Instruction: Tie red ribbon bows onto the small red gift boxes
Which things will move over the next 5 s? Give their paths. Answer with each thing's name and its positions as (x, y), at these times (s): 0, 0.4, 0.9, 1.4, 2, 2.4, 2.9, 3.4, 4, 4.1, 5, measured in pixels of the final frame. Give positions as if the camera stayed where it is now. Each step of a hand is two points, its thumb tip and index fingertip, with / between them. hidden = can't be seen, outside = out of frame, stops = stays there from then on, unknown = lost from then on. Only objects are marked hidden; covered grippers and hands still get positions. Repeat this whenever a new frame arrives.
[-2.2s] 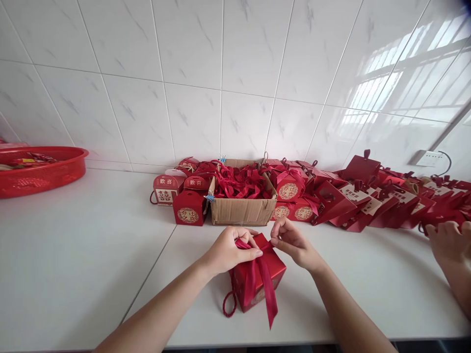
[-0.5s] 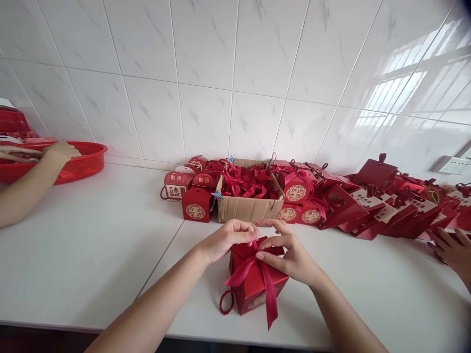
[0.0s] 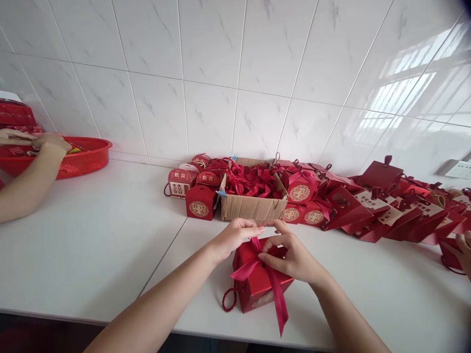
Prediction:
red gift box with ribbon bow: (261, 277) (261, 275) (261, 275) (261, 276) (273, 231) (273, 230) (279, 235) (275, 238) stops
left hand: (267, 230)/(253, 241) (265, 227)/(252, 238) (258, 217)/(249, 238) (255, 215)/(251, 238) (260, 220)/(252, 233) (263, 229)/(249, 238) (271, 241)/(260, 246) stops
right hand: (261, 257)/(262, 261) (260, 257)/(263, 262) (290, 225)/(275, 237) (291, 308)/(268, 222) (281, 250)/(292, 202) (282, 247)/(289, 202) (306, 215)/(288, 218) (281, 233)/(279, 233) stops

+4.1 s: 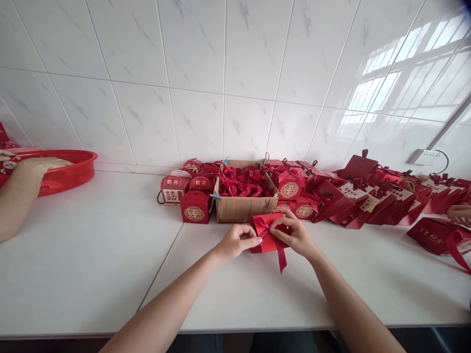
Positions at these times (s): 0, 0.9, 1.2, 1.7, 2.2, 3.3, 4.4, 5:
left hand: (263, 240)/(254, 245) (263, 238)/(251, 245) (262, 235)/(252, 243) (260, 231)/(252, 243) (261, 233)/(252, 242) (259, 231)/(249, 244) (261, 241)/(251, 252) (238, 208)/(236, 232)
right hand: (272, 229)/(271, 230) (273, 228)/(272, 230) (272, 228)/(271, 230) (272, 228)/(272, 230) (272, 228)/(272, 230) (272, 229)/(272, 230) (272, 228)/(271, 230) (279, 220)/(273, 223)

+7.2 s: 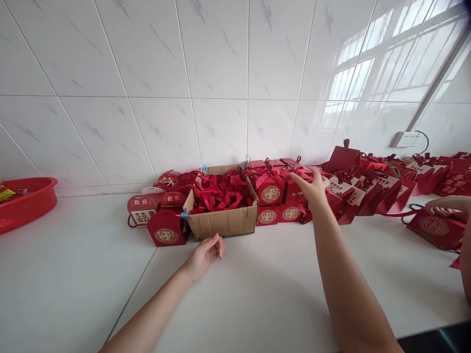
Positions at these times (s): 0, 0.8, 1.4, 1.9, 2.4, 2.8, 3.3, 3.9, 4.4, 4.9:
red gift box with ribbon bow: (300, 186) (298, 187) (300, 188) (305, 164) (234, 247) (232, 238) (240, 240) (235, 237) (229, 233) hidden
left hand: (218, 233)/(218, 254) (218, 233)/(220, 253) (219, 233)/(221, 252) (216, 234)/(223, 251) (227, 280)/(250, 261) (230, 262)/(241, 250) (197, 256)/(241, 248) (212, 251)/(229, 231) (208, 248)/(225, 230) (217, 245)/(238, 235)
right hand: (292, 174)/(311, 169) (292, 180)/(303, 175) (288, 184)/(308, 177) (324, 170)/(335, 142) (264, 240)/(233, 211) (262, 242)/(240, 205) (267, 275)/(240, 208) (275, 247)/(252, 197) (236, 251)/(237, 195) unknown

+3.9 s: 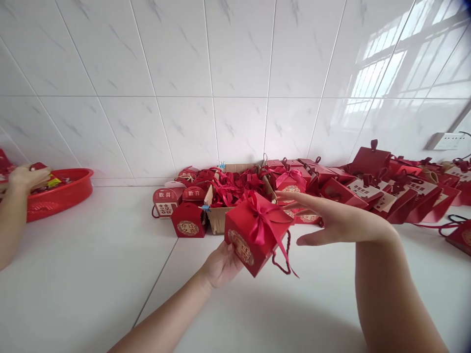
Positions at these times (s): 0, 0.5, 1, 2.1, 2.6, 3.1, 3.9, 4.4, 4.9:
red gift box with ribbon bow: (257, 233) (254, 228) hidden (320, 194) stops
red gift box without ribbon: (188, 221) (188, 221) (188, 221) (188, 221) (189, 216) (189, 218) (177, 210) (168, 217) (259, 244)
left hand: (235, 245)/(250, 227) (231, 241)/(246, 226) (239, 240)/(258, 232) (248, 246)/(252, 239) (199, 222)/(182, 211) (201, 219)/(178, 212) (156, 216)/(145, 217) (150, 239)/(126, 216) (262, 272)/(240, 251)
right hand: (301, 246)/(277, 195) (264, 245)/(264, 191) unknown

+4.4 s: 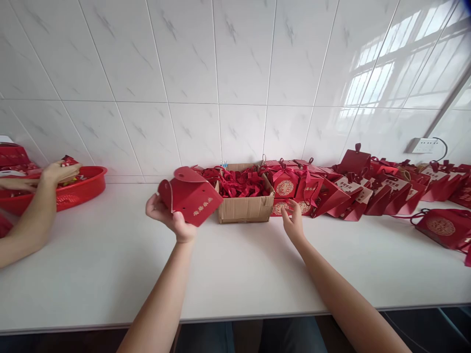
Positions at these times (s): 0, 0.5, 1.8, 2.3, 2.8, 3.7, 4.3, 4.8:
red gift box without ribbon: (191, 198) (259, 223) (261, 232) (261, 231) (257, 228) (259, 232) stops
left hand: (180, 212)/(160, 197) (262, 245)/(245, 225) (259, 243)/(250, 210) (259, 241)/(249, 210) (253, 229)/(243, 206) (255, 235)/(247, 208) (256, 235)/(246, 209) (257, 239)/(248, 209)
right hand: (283, 207)/(287, 200) (276, 208)/(260, 214) (269, 214)/(260, 219) (269, 214)/(259, 218) (269, 231)/(265, 205) stops

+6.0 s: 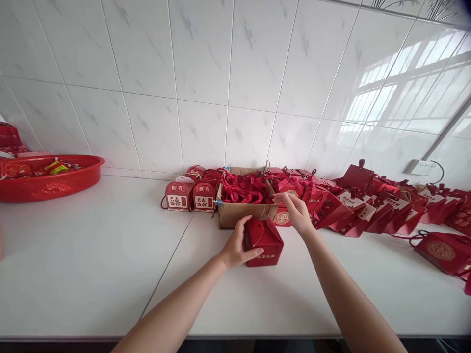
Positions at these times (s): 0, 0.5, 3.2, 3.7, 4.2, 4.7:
red gift box without ribbon: (263, 243) (263, 239) (264, 228) (264, 228) (257, 234) (259, 243)
long red satin ribbon: hidden hidden hidden hidden (309, 246) (295, 257)
left hand: (261, 250)/(250, 216) (260, 251)/(252, 219) (337, 286)/(341, 253) (233, 170)/(224, 162) (261, 235)/(254, 229) (263, 244)/(257, 236)
right hand: (284, 195)/(273, 197) (251, 193)/(255, 204) unknown

